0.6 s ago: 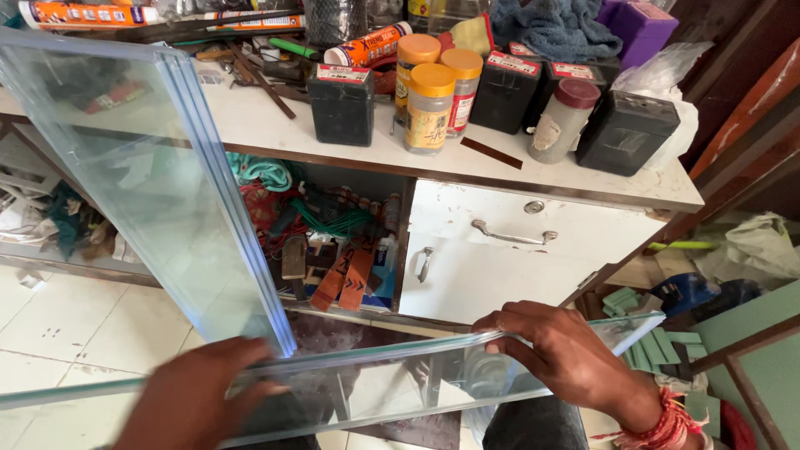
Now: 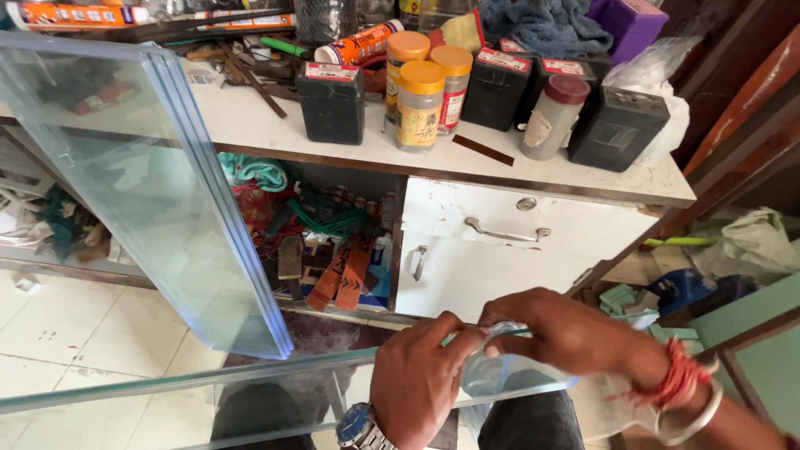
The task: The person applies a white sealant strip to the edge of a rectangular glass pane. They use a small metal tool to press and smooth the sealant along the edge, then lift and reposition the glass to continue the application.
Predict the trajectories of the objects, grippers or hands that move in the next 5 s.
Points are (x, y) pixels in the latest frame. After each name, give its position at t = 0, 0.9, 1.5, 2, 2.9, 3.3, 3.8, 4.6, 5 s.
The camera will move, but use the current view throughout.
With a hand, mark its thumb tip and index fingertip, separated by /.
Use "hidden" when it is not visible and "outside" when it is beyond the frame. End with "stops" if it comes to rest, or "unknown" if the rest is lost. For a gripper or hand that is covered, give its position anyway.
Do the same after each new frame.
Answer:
long rectangular glass pane: (306, 400) (324, 382) (312, 379) (326, 377) (301, 372) (305, 369) (304, 374) (296, 378) (295, 377)
translucent white sealant strip: (502, 330) (486, 333) (495, 323) (501, 318) (510, 285) (541, 264) (589, 306) (631, 278) (620, 256)
left hand: (470, 348)/(480, 335) (460, 344)/(469, 328) (470, 335)/(475, 325) (478, 335)/(481, 324) (474, 306)/(476, 298) (474, 302)/(475, 294) (476, 310)/(479, 302) stops
right hand: (487, 352)/(478, 333) (586, 331)/(575, 331) (559, 316)/(556, 320) (566, 285)/(535, 276) (532, 295)/(525, 290) (565, 263)/(578, 251) (638, 308)/(636, 309) (666, 299)/(665, 293) (651, 315)/(649, 308)

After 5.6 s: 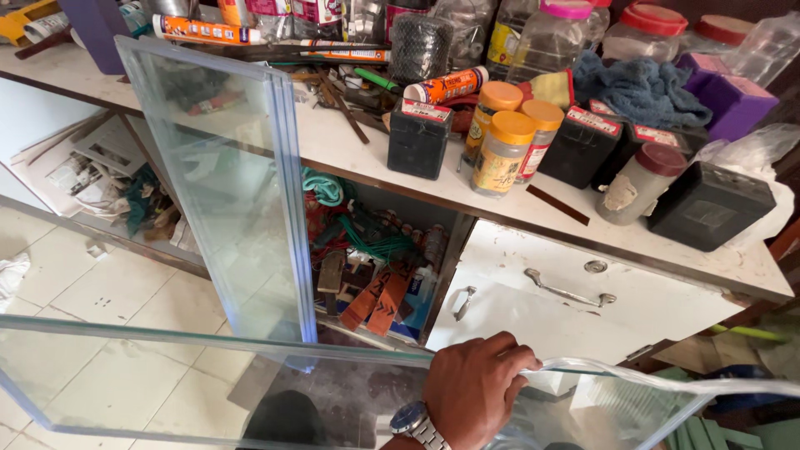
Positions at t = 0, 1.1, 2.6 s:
translucent white sealant strip: (662, 381) (606, 418) outside
left hand: (526, 381)/(531, 371) (519, 366)/(520, 347) (498, 385)/(511, 368)
right hand: (696, 407)/(688, 399) (579, 376)/(576, 339) (610, 385)/(545, 354)

